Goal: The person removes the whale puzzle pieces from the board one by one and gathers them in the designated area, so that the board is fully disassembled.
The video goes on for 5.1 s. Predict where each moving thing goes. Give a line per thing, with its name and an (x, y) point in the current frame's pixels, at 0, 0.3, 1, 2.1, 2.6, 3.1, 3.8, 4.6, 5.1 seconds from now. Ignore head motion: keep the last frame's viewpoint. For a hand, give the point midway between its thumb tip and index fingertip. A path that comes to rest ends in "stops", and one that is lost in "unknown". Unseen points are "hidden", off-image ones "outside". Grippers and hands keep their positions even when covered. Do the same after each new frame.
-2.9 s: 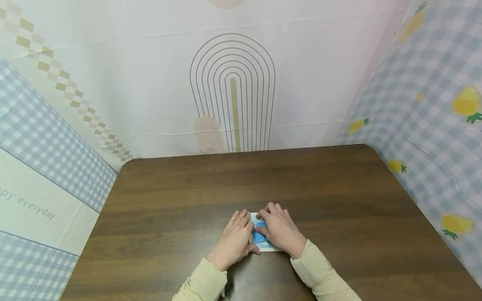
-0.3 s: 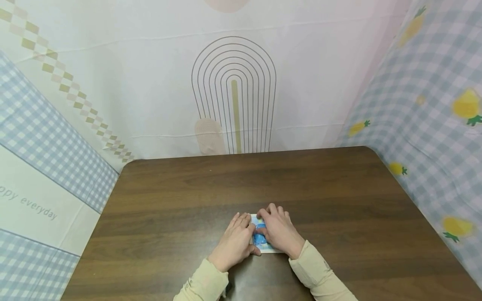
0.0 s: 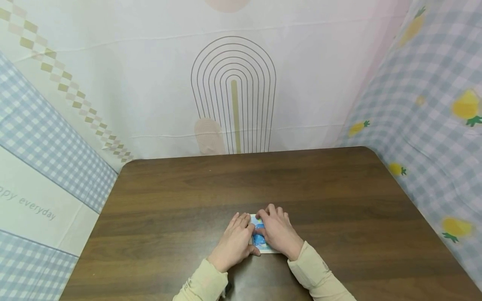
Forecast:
light blue corner puzzle piece: (258, 222) (258, 222) (258, 222) (258, 222) (257, 222) (258, 221) (264, 218) (306, 221) (306, 221)
right hand: (258, 225) (258, 225) (258, 224) (259, 224) (258, 224) (257, 224) (267, 217) (309, 217) (309, 218)

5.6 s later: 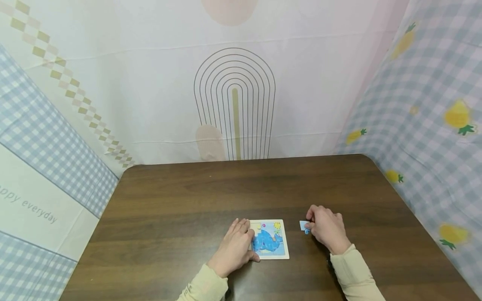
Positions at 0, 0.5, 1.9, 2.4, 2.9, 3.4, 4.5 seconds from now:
right hand: (309, 223) (307, 221) (268, 225) (267, 227) stops

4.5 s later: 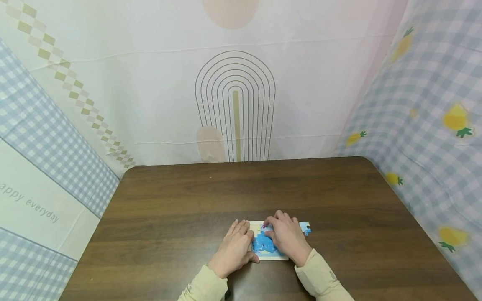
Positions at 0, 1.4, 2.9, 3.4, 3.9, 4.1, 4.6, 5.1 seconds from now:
puzzle piece with purple spot: (266, 228) (266, 228) (266, 228) (265, 229) (268, 225) (277, 224) (316, 219) (325, 222)
right hand: (266, 230) (266, 229) (264, 228) (263, 228) (268, 225) (278, 223) (317, 217) (326, 220)

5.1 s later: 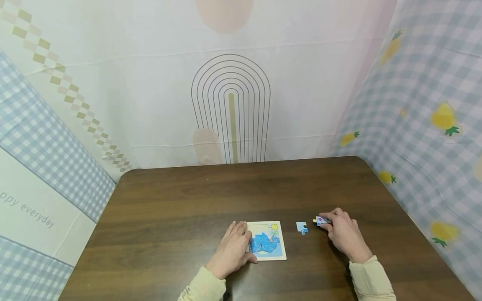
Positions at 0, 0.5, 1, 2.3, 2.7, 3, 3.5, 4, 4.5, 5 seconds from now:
right hand: (322, 219) (321, 221) (320, 222) (320, 221) (318, 218) (311, 218) (295, 218) (281, 223) (277, 226) (275, 228)

